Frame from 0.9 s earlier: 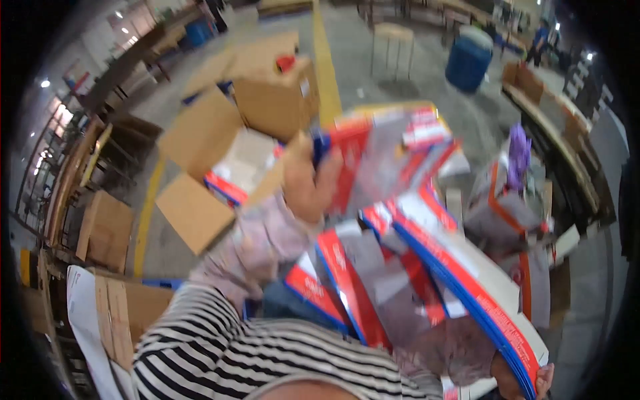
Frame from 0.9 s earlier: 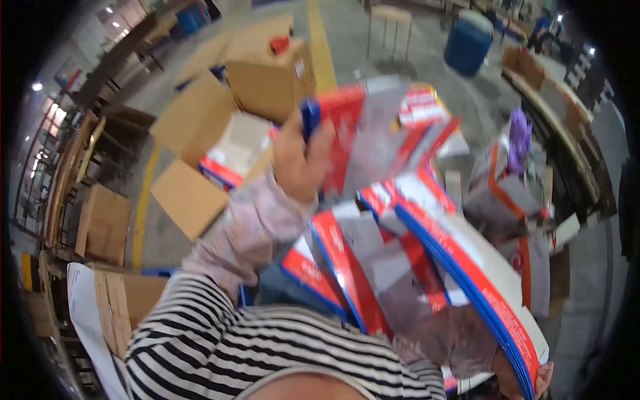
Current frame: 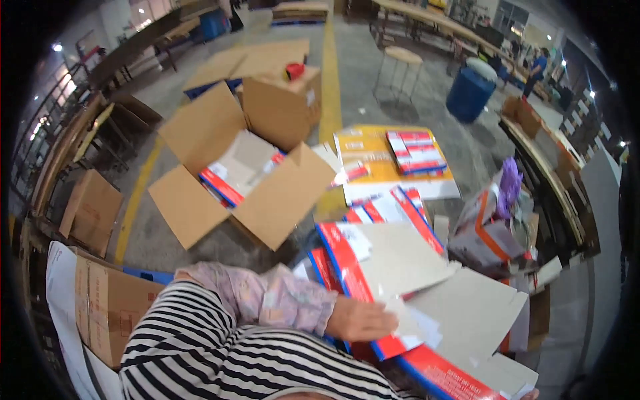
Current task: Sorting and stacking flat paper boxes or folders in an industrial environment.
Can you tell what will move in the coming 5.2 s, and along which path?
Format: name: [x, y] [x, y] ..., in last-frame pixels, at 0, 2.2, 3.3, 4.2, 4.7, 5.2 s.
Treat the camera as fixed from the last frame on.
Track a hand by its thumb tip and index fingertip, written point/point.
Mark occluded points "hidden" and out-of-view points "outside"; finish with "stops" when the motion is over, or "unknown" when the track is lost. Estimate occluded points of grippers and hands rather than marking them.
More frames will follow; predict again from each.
bundle of flat red-white-blue Eagle cartons: [385, 275] [414, 173] [401, 171] [406, 175] [402, 179] [397, 181]
stack of flat Eagle cartons with grey backs: [465, 335] [469, 368] stops
right hand: [575, 322]/[569, 293] [391, 226]/[388, 203] [416, 238]/[416, 227] [406, 240]/[408, 225] [403, 242]/[407, 225] [402, 245]/[405, 226]

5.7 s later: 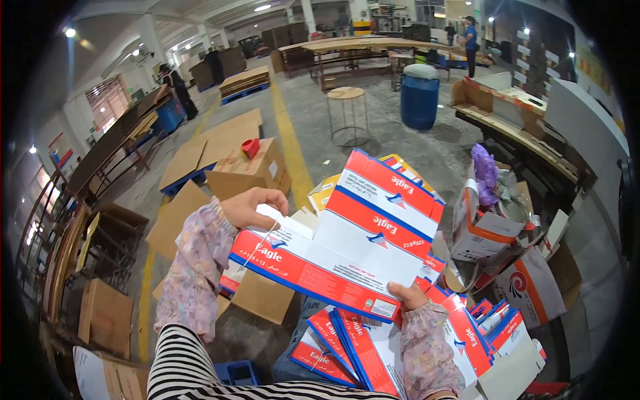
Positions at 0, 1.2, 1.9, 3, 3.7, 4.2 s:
bundle of flat red-white-blue Eagle cartons: [355, 243] [297, 251] outside [206, 391] stops
thick stack of flat Eagle cartons: [375, 350] [375, 350] [375, 350] [369, 352] [366, 341] [388, 323]
left hand: [278, 233]/[283, 221] [303, 250]/[307, 244] outside [364, 343]/[360, 333] [369, 348]/[363, 333] [366, 311]/[367, 292]
right hand: [390, 285]/[387, 265] [421, 264]/[398, 256] [387, 258]/[379, 256] [347, 296]/[347, 285] [352, 287]/[349, 282] [377, 271]/[386, 209]

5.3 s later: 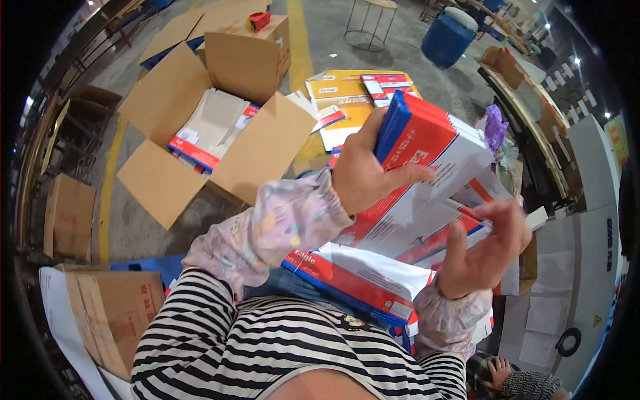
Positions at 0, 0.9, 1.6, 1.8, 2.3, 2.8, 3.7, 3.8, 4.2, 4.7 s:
thick stack of flat Eagle cartons: [420, 190] [420, 194] [429, 192] [430, 192] [422, 195] [408, 205] [405, 217] [405, 217] [411, 215] [409, 214]
thin rubber band: hidden [339, 200] [344, 199] [344, 202] [360, 201] [380, 173] [441, 170] [443, 170] [458, 165] [425, 195]
left hand: [431, 179]/[406, 120] [420, 162]/[400, 121] [420, 160]/[396, 122] [422, 160]/[398, 124] [421, 167]/[400, 130] [406, 200]/[406, 137] [421, 193]/[443, 166] [422, 193]/[440, 170] [426, 171]/[444, 158] [422, 160]/[439, 153]
right hand: [421, 221]/[484, 187] [344, 215]/[354, 209] [349, 212]/[358, 211] [349, 218]/[358, 215] [381, 210]/[393, 209] [423, 176]/[436, 182] [462, 157]/[470, 164] [466, 159]/[471, 166] [493, 162]/[498, 149] [459, 186]/[453, 177]

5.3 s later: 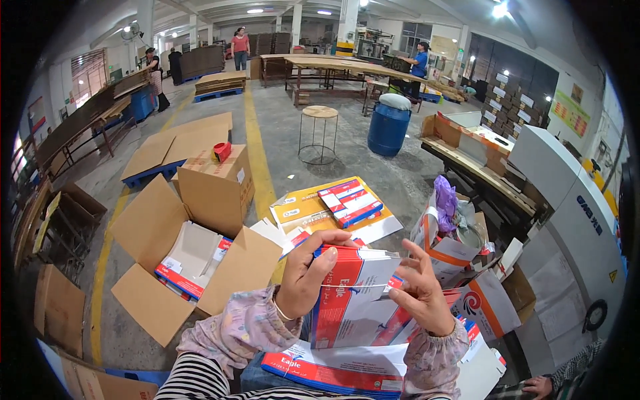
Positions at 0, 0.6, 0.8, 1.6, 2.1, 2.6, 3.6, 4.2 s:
thick stack of flat Eagle cartons: [362, 305] [360, 301] [360, 292] [367, 279] [373, 252] [409, 264] [358, 321] [353, 313]
thin rubber band: [355, 286] [342, 289] [342, 276] [292, 241] hidden hidden hidden hidden
left hand: [335, 251]/[346, 234] [346, 300]/[336, 272] [345, 288]/[335, 264] [281, 251]/[299, 244] [272, 235]/[298, 224] [324, 255]/[353, 251] [296, 354]/[307, 358] [293, 292]/[306, 299]
right hand: [394, 290]/[393, 265] [361, 288]/[370, 268] [356, 283]/[378, 248] [458, 297]/[464, 282] [446, 310]/[440, 275] [405, 303]/[389, 291] [407, 287]/[401, 287] [397, 290]/[391, 295]

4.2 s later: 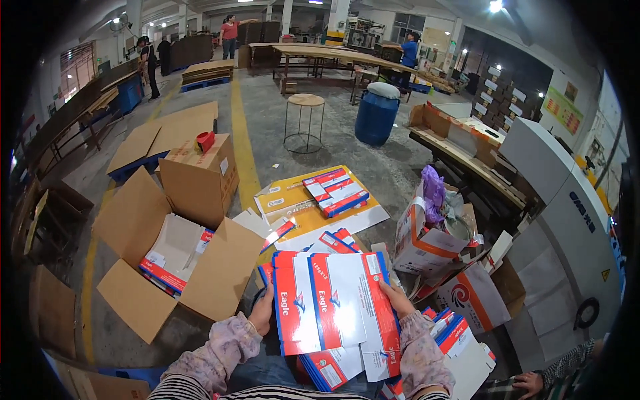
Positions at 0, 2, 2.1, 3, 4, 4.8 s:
thick stack of flat Eagle cartons: [335, 305] [342, 299] [340, 298] [326, 299] [328, 294] [333, 293]
stack of flat red-white-blue Eagle cartons: [332, 366] [322, 280] [321, 279] [304, 293] [305, 289] [310, 291]
left hand: [273, 284]/[287, 291] [263, 306]/[251, 262] [264, 306]/[251, 260] [230, 289]/[224, 221] [251, 288]/[235, 237] [250, 284]/[239, 241]
right hand: [381, 281]/[375, 286] [394, 320]/[406, 285] [395, 320]/[406, 283] [398, 312]/[402, 285] [403, 315]/[400, 294] [408, 317]/[399, 289]

